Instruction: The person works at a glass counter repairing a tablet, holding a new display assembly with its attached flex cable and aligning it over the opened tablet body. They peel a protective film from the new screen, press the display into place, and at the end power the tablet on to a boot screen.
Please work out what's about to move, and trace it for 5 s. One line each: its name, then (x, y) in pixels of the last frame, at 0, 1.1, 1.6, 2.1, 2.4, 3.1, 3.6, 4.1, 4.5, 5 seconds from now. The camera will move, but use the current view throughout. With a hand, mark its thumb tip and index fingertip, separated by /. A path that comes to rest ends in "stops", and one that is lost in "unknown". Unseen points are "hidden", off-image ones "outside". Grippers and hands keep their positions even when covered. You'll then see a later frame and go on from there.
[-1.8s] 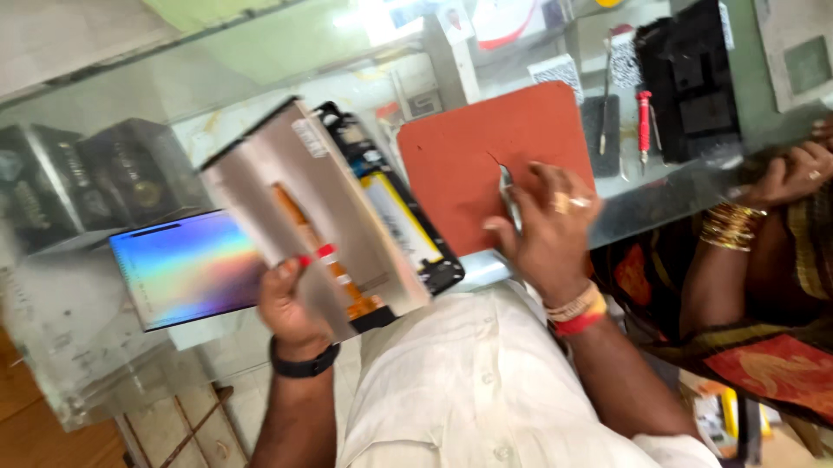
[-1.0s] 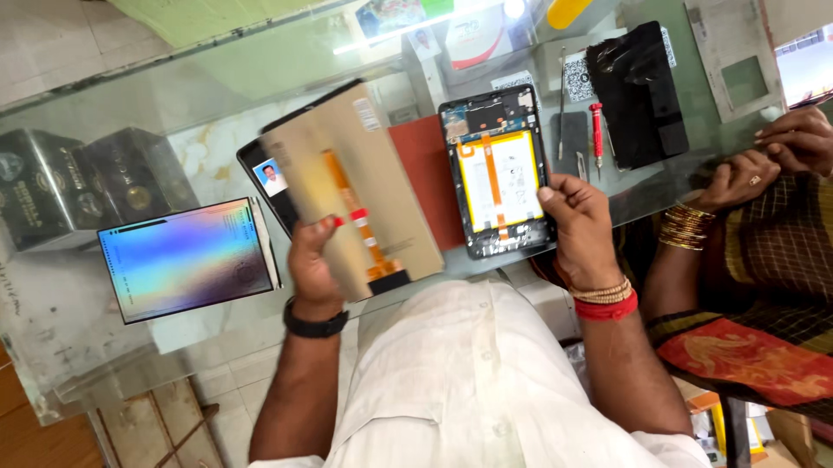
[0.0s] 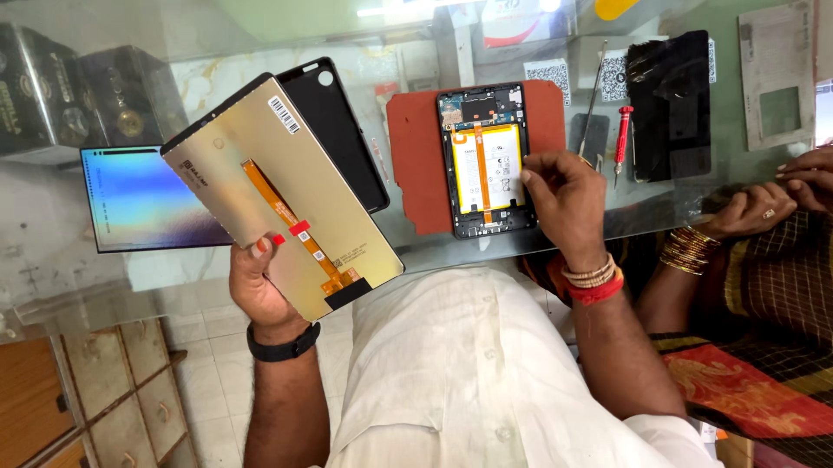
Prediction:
display assembly with orange flex cable: (282, 198) (252, 207) (242, 204) (234, 201) (235, 201) (235, 200) (238, 201) (400, 166) (405, 137) (434, 95)
small red tape strip: (299, 227) (275, 231) (267, 230) (260, 228) (261, 228) (261, 227) (263, 229) (399, 179) (406, 144) (435, 105)
left hand: (257, 243)/(274, 215) (236, 252)/(255, 240) (227, 249)/(246, 236) (222, 248)/(239, 227) (224, 247)/(240, 234) (224, 247)/(242, 224) (224, 248)/(240, 219) (366, 177)/(399, 153) (380, 134)/(418, 110) (413, 83)/(445, 70)
right hand: (525, 173)/(530, 163) (472, 113)/(465, 107) (479, 110)/(472, 101) (483, 130)/(479, 121) (472, 140)/(465, 124) (467, 147)/(461, 127) (478, 143)/(472, 128) (524, 189)/(536, 181) (519, 182)/(527, 181) (504, 211)/(514, 208)

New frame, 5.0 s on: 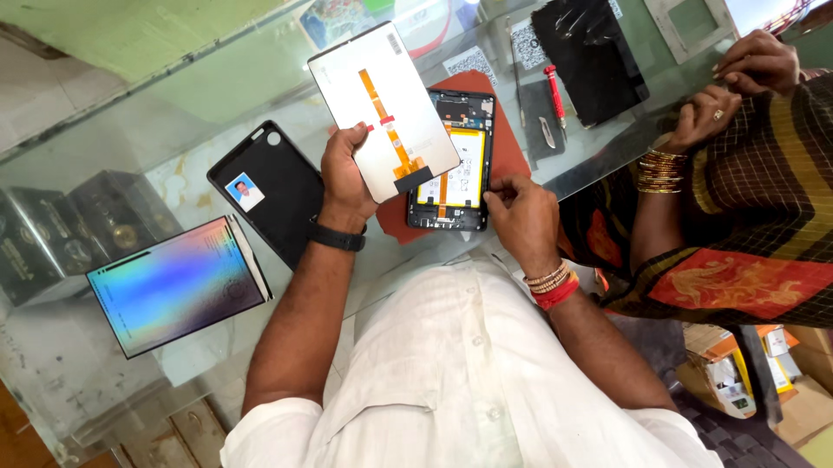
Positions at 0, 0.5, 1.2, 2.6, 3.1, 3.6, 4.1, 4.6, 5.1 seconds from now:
display assembly with orange flex cable: (383, 112) (391, 89) (379, 159) (429, 182) (428, 188) (425, 192) (429, 190) (409, 209) (420, 193)
opened tablet body with battery: (452, 161) (450, 155) (450, 142) stops
small red tape strip: (387, 120) (397, 100) (394, 175) hidden hidden hidden hidden hidden hidden
left hand: (359, 108)/(384, 87) (372, 82)/(396, 71) (369, 167)/(380, 154) (401, 161)/(424, 179) (396, 166)/(421, 172) (393, 180)/(419, 176) (398, 175)/(421, 176) (368, 191)/(389, 187) (414, 189)/(420, 177)
right hand: (485, 192)/(494, 186) (460, 207)/(459, 201) (461, 172)/(452, 167) (438, 211)/(425, 210) (437, 224)/(406, 219) (431, 229)/(405, 222) (436, 229)/(419, 225) (418, 232)/(404, 222) (424, 199)/(410, 206)

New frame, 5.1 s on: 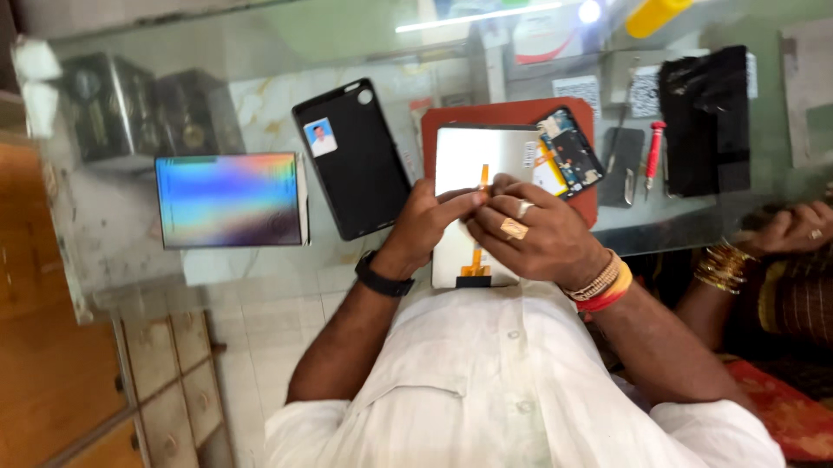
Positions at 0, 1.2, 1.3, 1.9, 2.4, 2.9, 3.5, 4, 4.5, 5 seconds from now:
display assembly with orange flex cable: (482, 205) (479, 207) (455, 200) (348, 187) (349, 189) (298, 164) (298, 190) (297, 200) (408, 162) (485, 159)
opened tablet body with battery: (541, 162) (541, 162) (541, 162) (541, 162) (541, 162) (510, 180) (516, 170) (515, 171) (508, 176) (508, 176)
small red tape strip: hidden (509, 238) hidden hidden hidden (664, 227) stops
left hand: (476, 198)/(485, 188) (479, 200)/(478, 192) (462, 197)/(463, 187) (349, 197)/(346, 182) (346, 197)/(343, 179) (295, 176)/(291, 156) (296, 208)/(287, 187) (289, 217)/(282, 205) (399, 170)/(398, 174) (461, 249)/(463, 160)
right hand: (486, 214)/(470, 216) (527, 244)/(523, 243) (546, 249)/(543, 249) (650, 229)/(667, 234) (657, 218)/(676, 213) (525, 236)/(520, 235) (515, 194)/(519, 194) (592, 164)/(602, 173) (523, 207)/(519, 175) (520, 181)/(497, 169)

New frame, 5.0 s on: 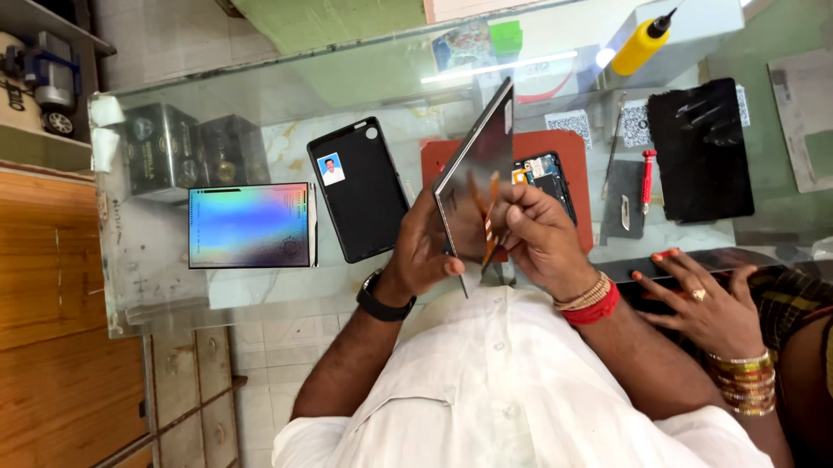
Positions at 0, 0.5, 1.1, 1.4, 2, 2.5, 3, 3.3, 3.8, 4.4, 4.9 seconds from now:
display assembly with orange flex cable: (475, 186) (445, 182) (468, 185) (464, 195) (452, 188) (466, 213) (473, 248) (476, 247) (450, 250) (456, 247) (472, 244)
left hand: (448, 267)/(454, 187) (412, 220)/(476, 170) (471, 249)/(454, 148) (439, 241)/(471, 193) (449, 251)/(447, 153) (500, 275)/(444, 166) (506, 285)/(458, 171) (505, 287)/(461, 170) (486, 280)/(451, 165) (484, 275)/(449, 163) (497, 281)/(461, 161)
right hand: (511, 207)/(490, 196) (498, 219)/(483, 204) (541, 200)/(534, 191) (495, 225)/(496, 190) (498, 250)/(504, 240) (528, 219)/(523, 209) (528, 227)/(528, 210) (531, 224)/(531, 207) (531, 224)/(530, 196) (526, 218)/(528, 191) (541, 223)/(545, 211)

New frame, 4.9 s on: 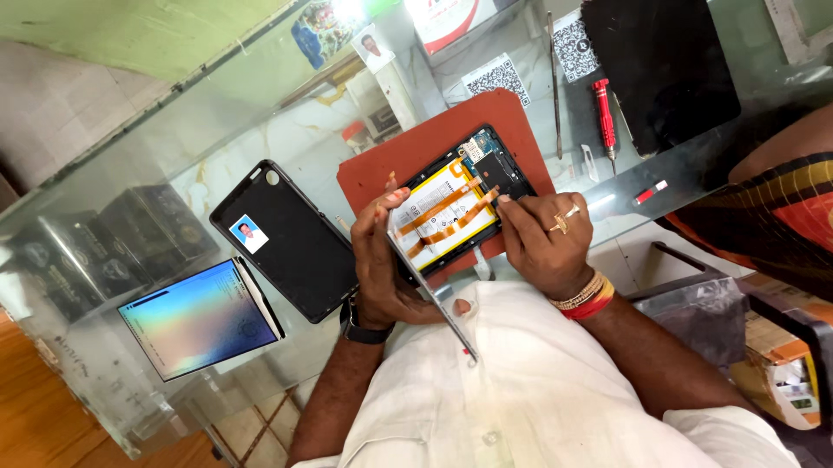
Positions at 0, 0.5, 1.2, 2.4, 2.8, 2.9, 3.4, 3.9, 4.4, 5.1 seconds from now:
display assembly with orange flex cable: (431, 289) (426, 308) (433, 286) (446, 254) stops
left hand: (475, 304)/(379, 209) (469, 318)/(380, 218) (471, 308)/(374, 215) (471, 282)/(395, 192) (471, 281)/(395, 190) stops
right hand: (504, 207)/(503, 198) (491, 190)/(477, 177) (524, 162)/(515, 149) (485, 225)/(487, 194) (485, 224)/(485, 192) (485, 223)/(484, 192) (484, 222)/(483, 189) (484, 221)/(482, 187) (485, 220)/(483, 187) (485, 209)/(485, 185)

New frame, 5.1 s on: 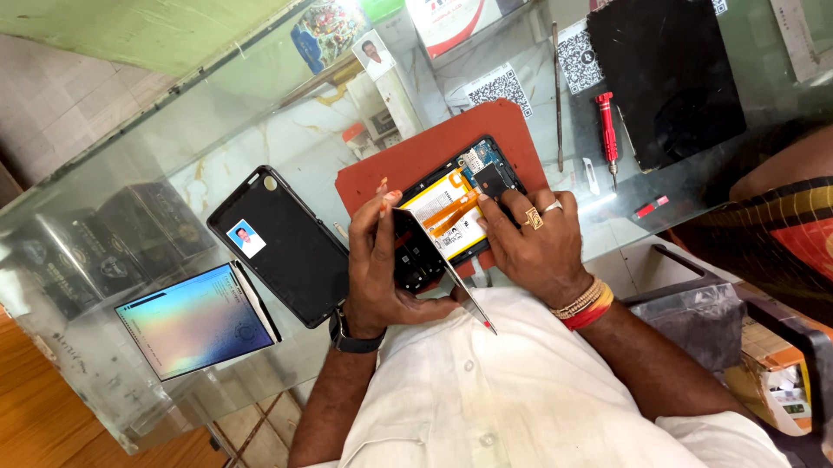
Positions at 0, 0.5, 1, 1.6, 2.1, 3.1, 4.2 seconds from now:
right hand: (483, 220)/(483, 197) (491, 220)/(483, 198) (492, 224)/(485, 204) (483, 231)/(483, 201) (483, 231)/(481, 203) (483, 230)/(482, 201) (498, 230)/(493, 216)

